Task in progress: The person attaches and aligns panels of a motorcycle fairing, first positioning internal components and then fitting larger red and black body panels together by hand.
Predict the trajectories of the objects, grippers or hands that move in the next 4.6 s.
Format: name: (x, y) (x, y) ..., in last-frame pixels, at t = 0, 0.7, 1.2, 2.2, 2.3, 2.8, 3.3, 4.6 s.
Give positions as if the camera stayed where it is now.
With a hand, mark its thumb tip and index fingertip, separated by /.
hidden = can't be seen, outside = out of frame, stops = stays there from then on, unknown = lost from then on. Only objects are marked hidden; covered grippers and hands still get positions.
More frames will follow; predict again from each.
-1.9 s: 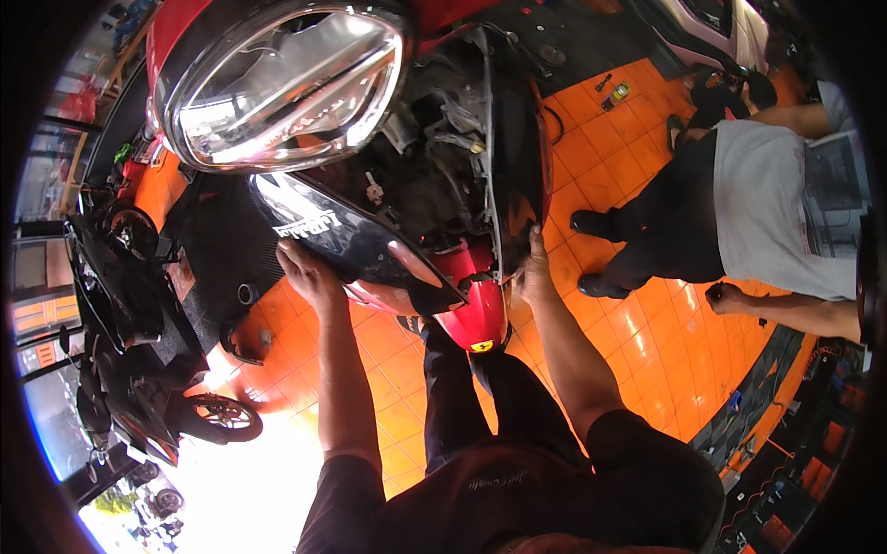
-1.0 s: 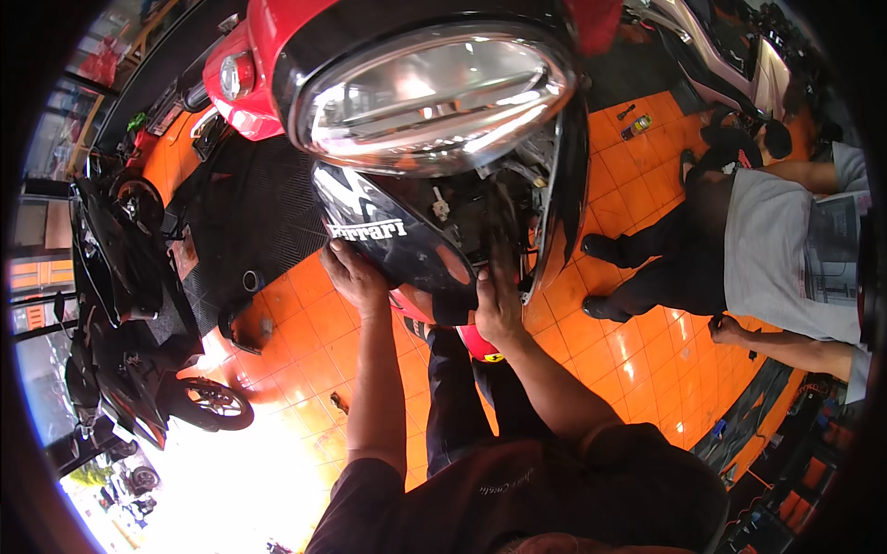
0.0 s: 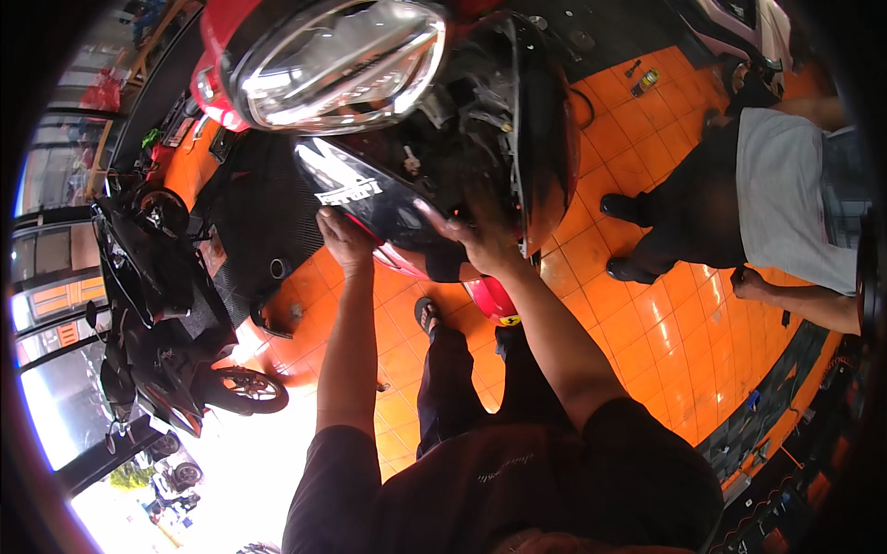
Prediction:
black Ferrari-logo fairing panel with red trim: (381, 215) (503, 212) (487, 218) (437, 264) (440, 259) (514, 239) (406, 216) (375, 223)
left hand: (324, 210)/(338, 206) (363, 254)/(369, 254) (392, 250)/(391, 212) (394, 241)/(388, 215) (395, 239)/(389, 213) (370, 236)/(360, 201) (329, 188)/(342, 103) (332, 175)/(353, 99)
right hand: (452, 225)/(466, 176) (526, 235)/(545, 229) (528, 261)/(562, 249) (485, 289)/(518, 267) (485, 286)/(513, 263) (501, 279)/(524, 256) (431, 230)/(471, 208) (379, 243)/(392, 237)

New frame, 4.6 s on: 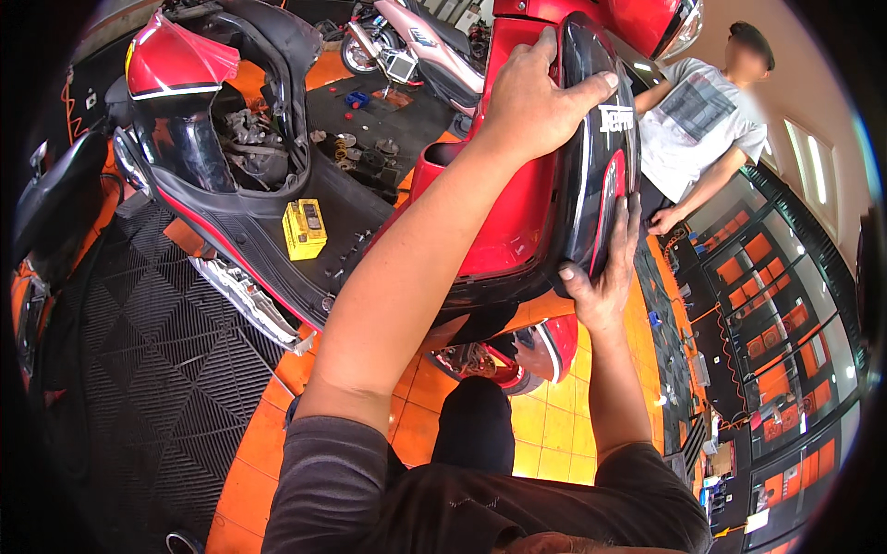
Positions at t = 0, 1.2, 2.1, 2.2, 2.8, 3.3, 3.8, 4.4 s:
black Ferrari-logo fairing panel with red trim: (596, 194) (591, 214) (580, 224) (568, 227) (426, 210) (348, 140) (363, 144) (455, 223)
left hand: (610, 90)/(550, 41) (405, 325)/(389, 317) (392, 347)/(348, 313) (445, 353)/(391, 294) (387, 340)/(370, 310) (408, 354)/(370, 315) (396, 344)/(357, 309) (374, 333)/(349, 303)
right hand: (557, 265)/(626, 197) (542, 272)/(608, 221) (535, 262)/(599, 224) (537, 262)/(597, 223) (466, 371)/(456, 363) (363, 345)/(352, 347) (368, 341)/(359, 339) (419, 381)/(434, 350)

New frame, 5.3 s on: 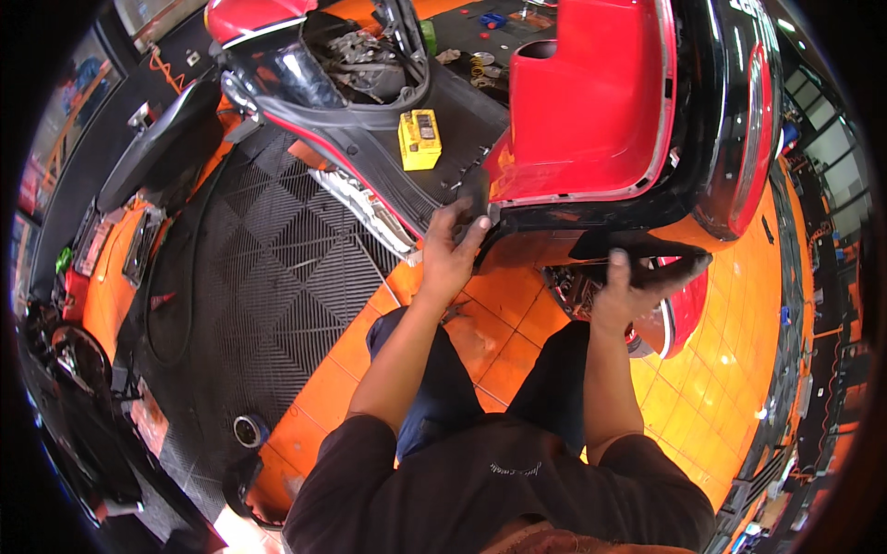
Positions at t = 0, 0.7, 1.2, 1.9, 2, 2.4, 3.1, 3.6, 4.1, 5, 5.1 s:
black Ferrari-logo fairing panel with red trim: (717, 152) (739, 134) (733, 164) (723, 142) (734, 137) (740, 141) (728, 103) (739, 101) (735, 88) stops
left hand: (478, 223)/(472, 211) (441, 256)/(458, 251) (514, 245)/(481, 199) (539, 247)/(511, 182) (539, 250)/(512, 186) (535, 250)/(511, 194) (691, 155)/(631, 64) (711, 145)/(639, 55) (723, 164)/(637, 50) (720, 141)/(645, 25) (710, 74)/outside
right hand: (629, 250)/(705, 258) (662, 255)/(671, 234) (674, 265)/(675, 239) (635, 254)/(658, 237) (638, 256)/(660, 239) (641, 263)/(658, 249) unknown

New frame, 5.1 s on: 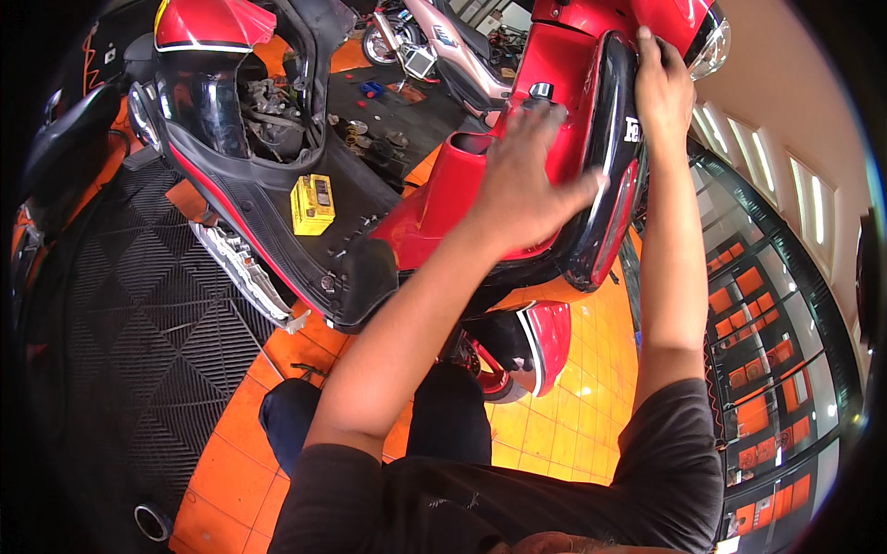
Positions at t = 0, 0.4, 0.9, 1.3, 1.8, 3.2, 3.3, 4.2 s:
black Ferrari-logo fairing panel with red trim: (610, 187) (612, 167) (595, 193) (600, 195) (606, 220) (597, 222) (600, 221) (458, 230)
left hand: (600, 181)/(555, 109) (583, 78)/(567, 102) (505, 136)/(493, 130) (405, 296)/(387, 265) (424, 303)/(412, 250) (322, 310)/(340, 303) (313, 309)/(338, 298) (319, 296)/(342, 290)
right hand: (634, 37)/(649, 44) (612, 176)/(633, 134) (528, 253)/(572, 213) (506, 263)/(541, 225) (436, 266)/(449, 252) (366, 327)/(359, 304) (364, 321)/(358, 298) (487, 390)/(489, 379)

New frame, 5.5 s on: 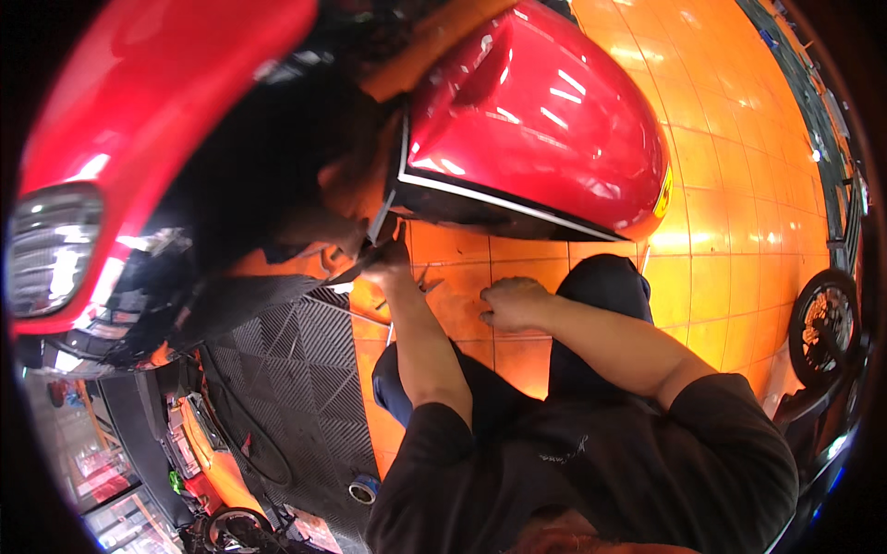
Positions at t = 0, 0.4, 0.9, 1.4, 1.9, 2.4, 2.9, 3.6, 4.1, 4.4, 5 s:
black Ferrari-logo fairing panel with red trim: (208, 180) (199, 126) (199, 101) (197, 157) hidden hidden hidden hidden hidden hidden hidden
left hand: (351, 242)/(358, 216) (292, 279)/(298, 249) (223, 298)/(227, 241) (154, 323)/(220, 276) unknown
right hand: (491, 317)/(497, 304) (464, 310)/(467, 291) (453, 308)/(450, 287) (542, 365)/(543, 353) (757, 413)/(754, 417) (809, 272)/(804, 279) (767, 142)/(762, 156) (745, 77)/(745, 93) (718, 75)/(698, 96) (779, 103)/(760, 112) (785, 101)/(779, 104)

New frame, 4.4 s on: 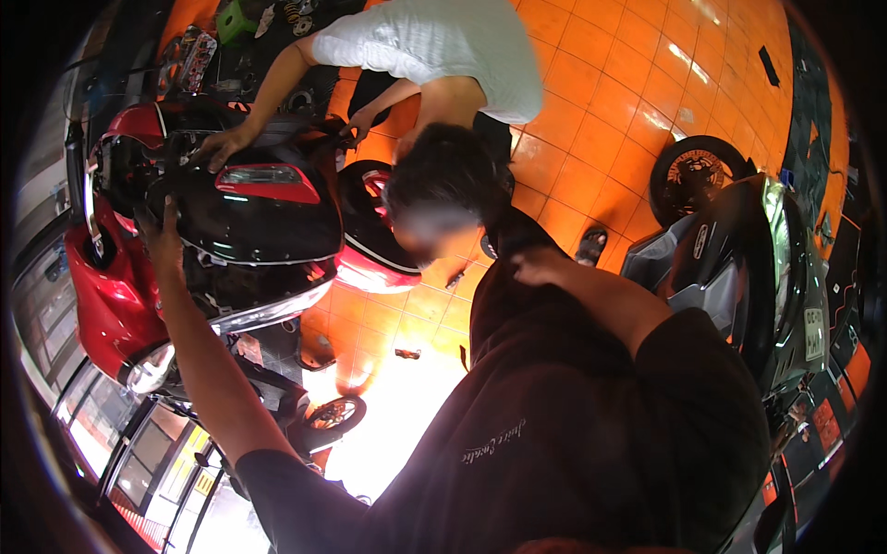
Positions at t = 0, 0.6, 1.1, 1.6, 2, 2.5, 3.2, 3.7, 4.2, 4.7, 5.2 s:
left hand: (175, 201)/(145, 205) (472, 382)/(466, 380) (467, 330)/(467, 323) (522, 328)/(519, 323) (531, 327)/(526, 322) (534, 317)/(526, 316) (558, 334)/(556, 330) (607, 356)/(605, 350) (602, 348)/(596, 341) (592, 348)/(587, 341) (596, 344)/(595, 337)
right hand: (519, 275)/(517, 264) (596, 257)/(598, 252) (567, 175)/(571, 169) (622, 145)/(632, 145) (572, 134)/(576, 130) (591, 100)/(602, 106) (587, 128)/(599, 133) (601, 208)/(610, 200) (618, 211)/(619, 198) (645, 209)/(648, 196) (645, 204)/(643, 195)

